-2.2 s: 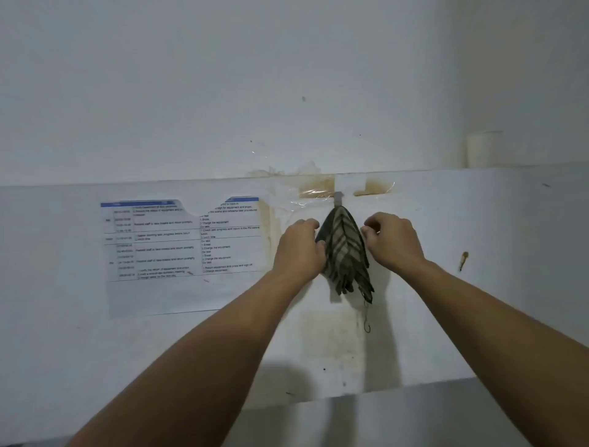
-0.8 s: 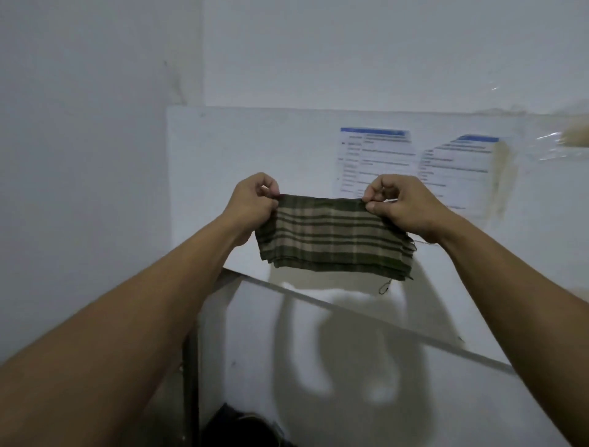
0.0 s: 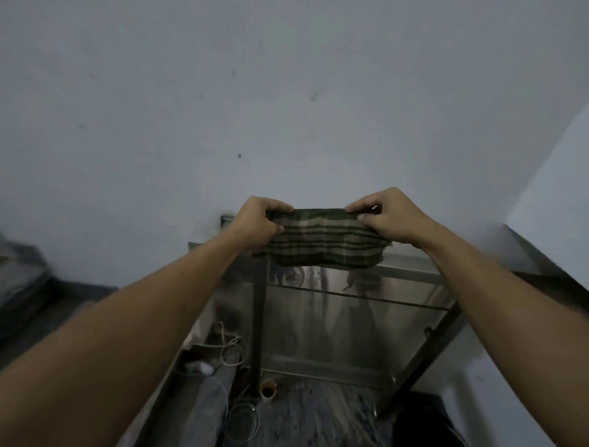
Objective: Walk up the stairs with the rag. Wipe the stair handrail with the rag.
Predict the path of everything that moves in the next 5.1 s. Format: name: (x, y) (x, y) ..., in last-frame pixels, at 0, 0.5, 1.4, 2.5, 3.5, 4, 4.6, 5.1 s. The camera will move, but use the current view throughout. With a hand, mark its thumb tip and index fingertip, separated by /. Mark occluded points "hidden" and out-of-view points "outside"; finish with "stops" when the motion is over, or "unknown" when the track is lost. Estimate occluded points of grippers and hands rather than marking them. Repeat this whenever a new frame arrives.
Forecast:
green plaid rag: (322, 238) (82, 259) hidden hidden hidden hidden hidden hidden
left hand: (281, 229)/(291, 211) (7, 276)/(9, 241) unknown
right hand: (362, 218)/(347, 212) (125, 234)/(111, 213) unknown

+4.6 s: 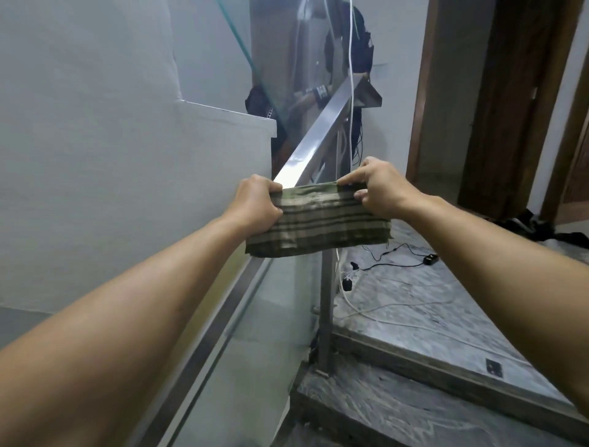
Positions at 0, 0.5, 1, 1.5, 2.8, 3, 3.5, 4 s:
green plaid rag: (318, 219) (299, 168) (298, 161) (280, 192) outside outside hidden hidden
left hand: (279, 211)/(285, 198) (278, 173)/(274, 167) (304, 171)/(288, 153) (285, 207)/(261, 186) outside outside unknown
right hand: (357, 195)/(339, 185) (314, 136)/(297, 139) (313, 144)/(299, 142) (290, 179)/(277, 164) outside outside unknown

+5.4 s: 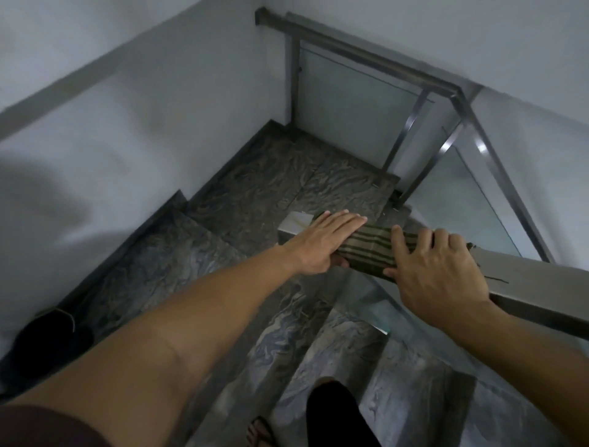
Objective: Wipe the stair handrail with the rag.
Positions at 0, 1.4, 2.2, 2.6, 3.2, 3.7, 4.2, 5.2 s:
green plaid rag: (371, 249) (312, 226) (304, 223) (289, 218) (280, 226) (281, 235) (286, 230) (282, 234)
left hand: (346, 260)/(361, 214) (287, 234)/(321, 203) (276, 222)/(315, 208) (280, 222)/(296, 208) (281, 219)/(288, 222) (286, 225)/(291, 237) (276, 212)/(296, 234) (285, 223)/(299, 231)
right hand: (386, 263)/(401, 222) (334, 212)/(369, 202) (340, 222)/(373, 225) (293, 215)/(308, 227) (279, 234)/(272, 235) (280, 242)/(272, 251) (286, 242)/(275, 261) (282, 242)/(268, 266)

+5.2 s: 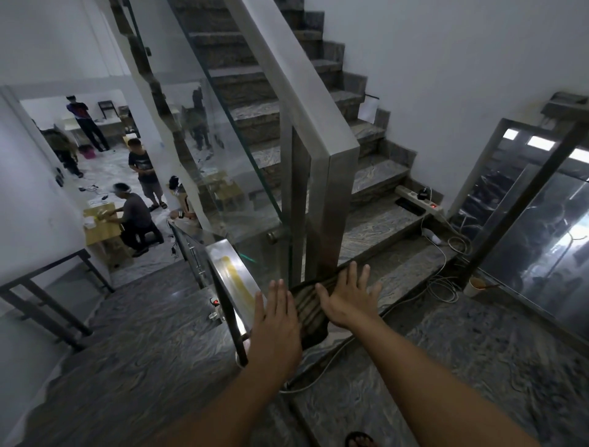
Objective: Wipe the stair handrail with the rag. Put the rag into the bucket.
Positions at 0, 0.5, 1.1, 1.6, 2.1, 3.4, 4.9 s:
green plaid rag: (310, 312) (294, 310) (281, 312) (257, 306) (245, 288) (242, 287) (379, 299)
left hand: (298, 331)/(283, 291) (273, 310)/(260, 286) (263, 308)/(254, 280) (244, 298)/(243, 268) (236, 272)/(242, 250) (226, 285)/(216, 261) (352, 296)/(361, 277)
right hand: (318, 283)/(346, 267) (315, 310)/(321, 287) (305, 324)/(293, 296) (265, 339)/(260, 315) (239, 325)/(245, 297) (238, 335)/(235, 300) (407, 309)/(391, 296)

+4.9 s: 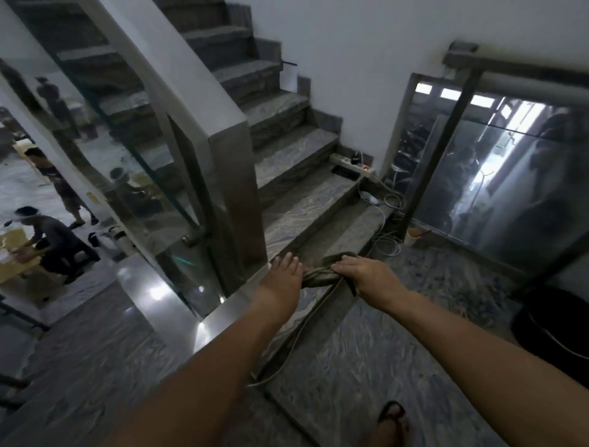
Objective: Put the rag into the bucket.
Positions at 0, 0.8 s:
green plaid rag: (322, 275) (522, 183)
left hand: (295, 278)/(302, 255) (495, 167)/(499, 174)
right hand: (350, 278)/(334, 268) (553, 191)/(543, 189)

